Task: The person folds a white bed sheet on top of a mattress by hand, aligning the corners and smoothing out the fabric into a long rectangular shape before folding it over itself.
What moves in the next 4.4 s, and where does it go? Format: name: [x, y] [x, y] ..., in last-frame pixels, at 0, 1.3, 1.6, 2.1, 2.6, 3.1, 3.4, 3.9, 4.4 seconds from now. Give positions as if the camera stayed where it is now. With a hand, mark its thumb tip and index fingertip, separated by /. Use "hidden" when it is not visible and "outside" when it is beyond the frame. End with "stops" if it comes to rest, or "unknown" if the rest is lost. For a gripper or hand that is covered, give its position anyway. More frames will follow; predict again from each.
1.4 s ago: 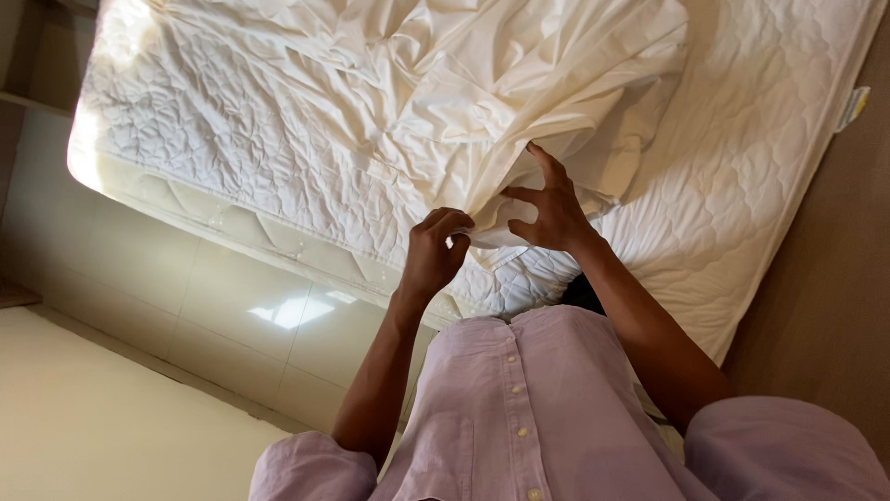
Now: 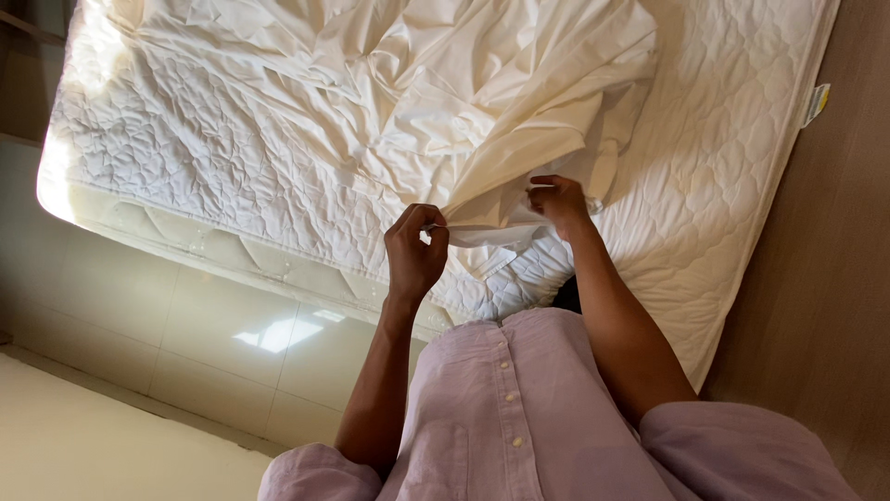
white bed sheet: [424, 86] [418, 72] [426, 72] [424, 64] [429, 62] [419, 66] [422, 57] [426, 49] [445, 53]
left hand: [435, 226]/[442, 227] [433, 212]/[442, 223] [439, 211]/[450, 223] [530, 209]/[503, 164] [498, 163]/[497, 150] [491, 151]/[488, 146] [434, 143]/[432, 139] [447, 115]/[438, 122] [438, 154]/[423, 148]
right hand: [528, 196]/[531, 177] [565, 179]/[614, 161] [553, 191]/[573, 172] [560, 176]/[556, 166] [554, 174]/[570, 135] [551, 191]/[565, 170] [593, 167]/[590, 151] [626, 120]/[630, 133] [755, 145]/[740, 121]

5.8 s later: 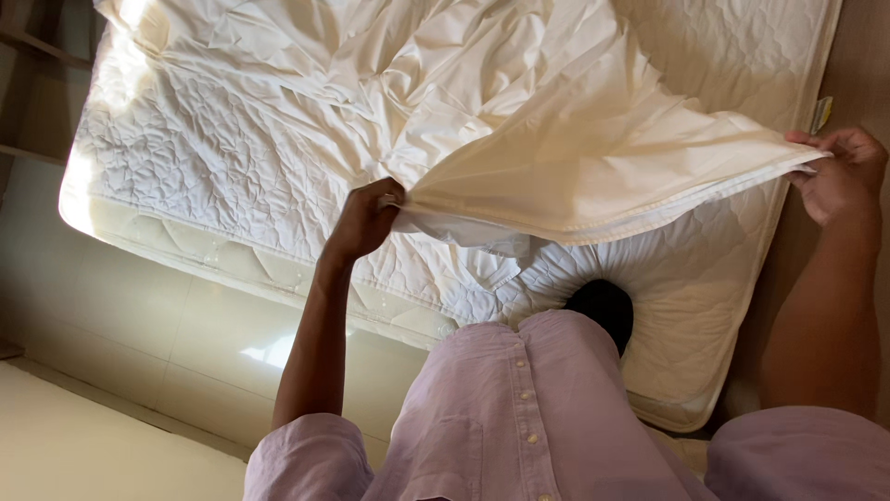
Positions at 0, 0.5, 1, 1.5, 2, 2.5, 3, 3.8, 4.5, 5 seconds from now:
white bed sheet: [445, 97] [410, 87] [415, 83] [409, 87] [416, 79] [415, 75] [416, 75] [417, 75] [430, 83] [431, 83]
left hand: [392, 207]/[399, 208] [496, 202]/[510, 183] [502, 184]/[511, 186] [530, 198]/[525, 197] [510, 199]/[502, 200] [495, 187]/[506, 181] [512, 190]/[523, 179] [515, 205]/[521, 198] [349, 174]/[353, 170] [327, 183]/[334, 195]
right hand: [794, 157]/[820, 145] [549, 215]/[548, 177] [542, 193]/[540, 210] [526, 186]/[530, 202] [543, 181]/[544, 171] [521, 194]/[522, 189] [520, 194]/[525, 192] [521, 196]/[524, 192] [808, 201]/[820, 175] [735, 209]/[739, 182]

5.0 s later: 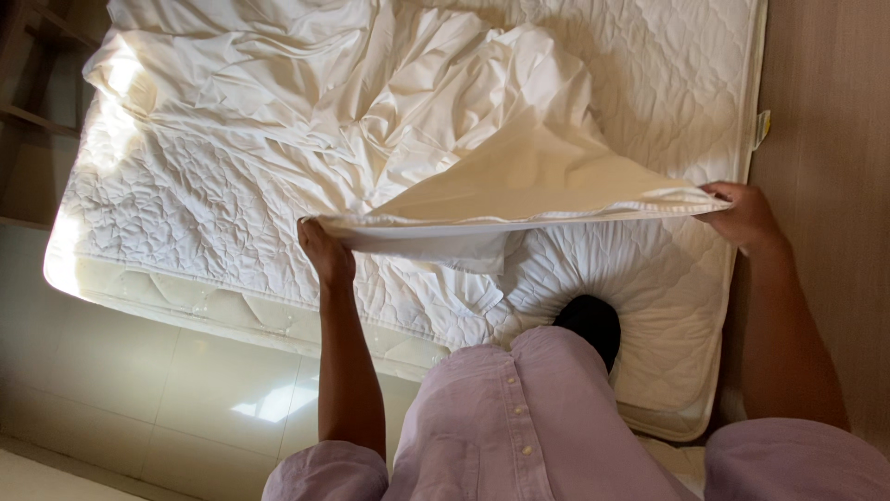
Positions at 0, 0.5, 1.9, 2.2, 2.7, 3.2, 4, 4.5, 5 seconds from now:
white bed sheet: [403, 125] [418, 129] [537, 127] [524, 138] [550, 155] [589, 138] [563, 113] [571, 105] [548, 118]
left hand: [312, 223]/[320, 233] [494, 328]/[490, 292] [711, 344]/[714, 333] [664, 278]/[678, 285] [691, 268]/[694, 270] [689, 160]/[683, 124] [669, 88]/[662, 92] [670, 86]/[663, 88] [663, 150]/[668, 118]
right hand: [691, 215]/[691, 191] [779, 157]/[786, 150] [709, 331]/[717, 305] [678, 351]/[679, 350] [672, 337]/[670, 343] [736, 196]/[751, 209] [716, 105]/[717, 109] [703, 116]/[739, 96] [696, 143]/[710, 115]

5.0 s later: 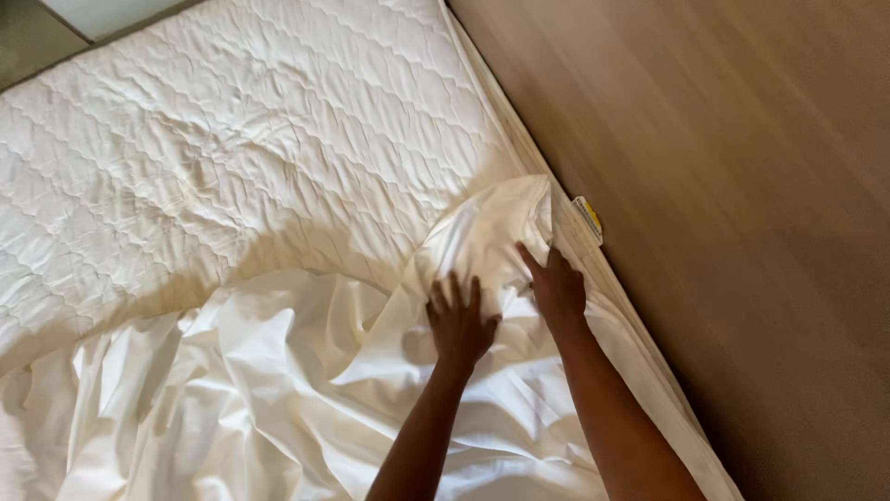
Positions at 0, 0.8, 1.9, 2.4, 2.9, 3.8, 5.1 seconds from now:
white bed sheet: [320, 397] [331, 382] [325, 427] [322, 373] [335, 352] [332, 375] [276, 476]
left hand: [499, 319]/[475, 276] [495, 308]/[473, 249] [309, 319]/[311, 309] [311, 285]/[294, 280] [308, 282]/[303, 282] [304, 282]/[297, 288] outside
right hand: [530, 282]/[520, 241] [539, 259]/[523, 232] [405, 280]/[400, 278] [427, 238]/[435, 225] [469, 212]/[466, 190] [411, 242]/[408, 224] [552, 442]/[547, 431]

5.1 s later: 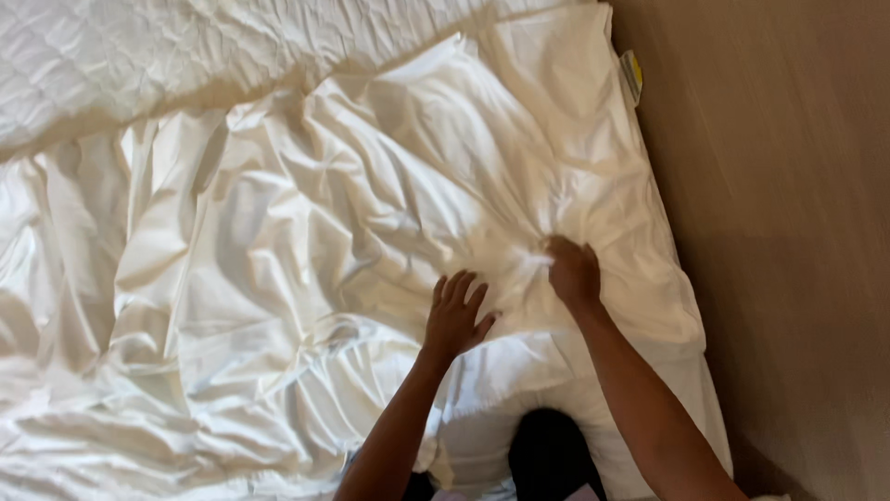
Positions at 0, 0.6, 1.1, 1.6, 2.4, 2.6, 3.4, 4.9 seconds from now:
white bed sheet: [320, 250] [305, 273] [279, 311] [285, 300] [280, 298] [286, 297] [299, 306] [301, 316]
left hand: [496, 315]/[487, 286] [409, 399]/[405, 372] [412, 460]/[412, 455] [424, 391]/[419, 377] [392, 315]/[403, 324] [363, 309]/[362, 313] [367, 373]/[368, 365] [496, 387]/[500, 357]
right hand: [549, 259]/[547, 249] [537, 310]/[533, 305] [494, 367]/[494, 358] [454, 323]/[454, 321] [480, 312]/[480, 311] [509, 314]/[519, 318] [519, 328]/[528, 316] [535, 392]/[516, 379]

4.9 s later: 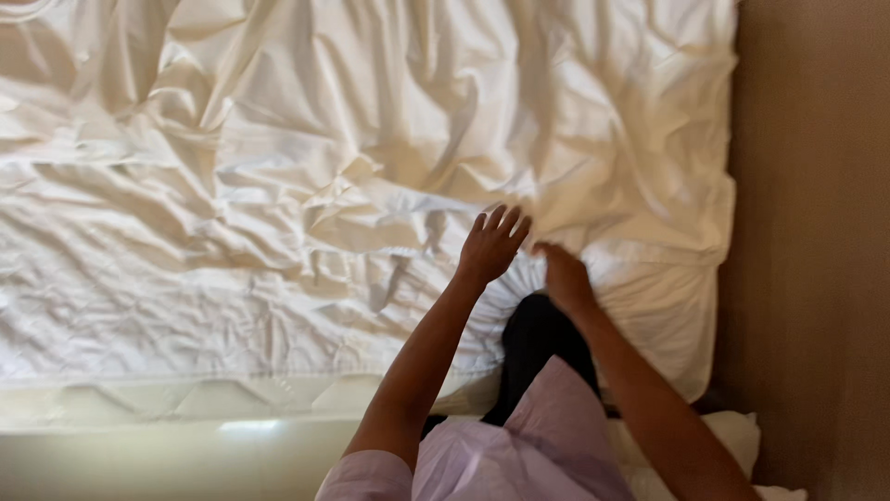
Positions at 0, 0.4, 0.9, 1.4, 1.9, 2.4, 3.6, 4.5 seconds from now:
white bed sheet: [341, 125] [379, 114] [389, 104] [400, 111] [385, 110] [368, 114] [300, 149] [292, 130]
left hand: [511, 252]/[525, 220] [527, 233]/[536, 235] [505, 255]/[505, 258] [511, 235]/[491, 232] [458, 234]/[466, 225] [381, 217]/[381, 203] [346, 260]/[349, 244] [306, 242]/[309, 232]
right hand: [549, 263]/[534, 248] [565, 272]/[561, 253] [715, 230]/[719, 240] [584, 266]/[593, 229] [648, 234]/[645, 235] [447, 229]/[446, 195] [471, 265]/[491, 237] [367, 259]/[346, 236]

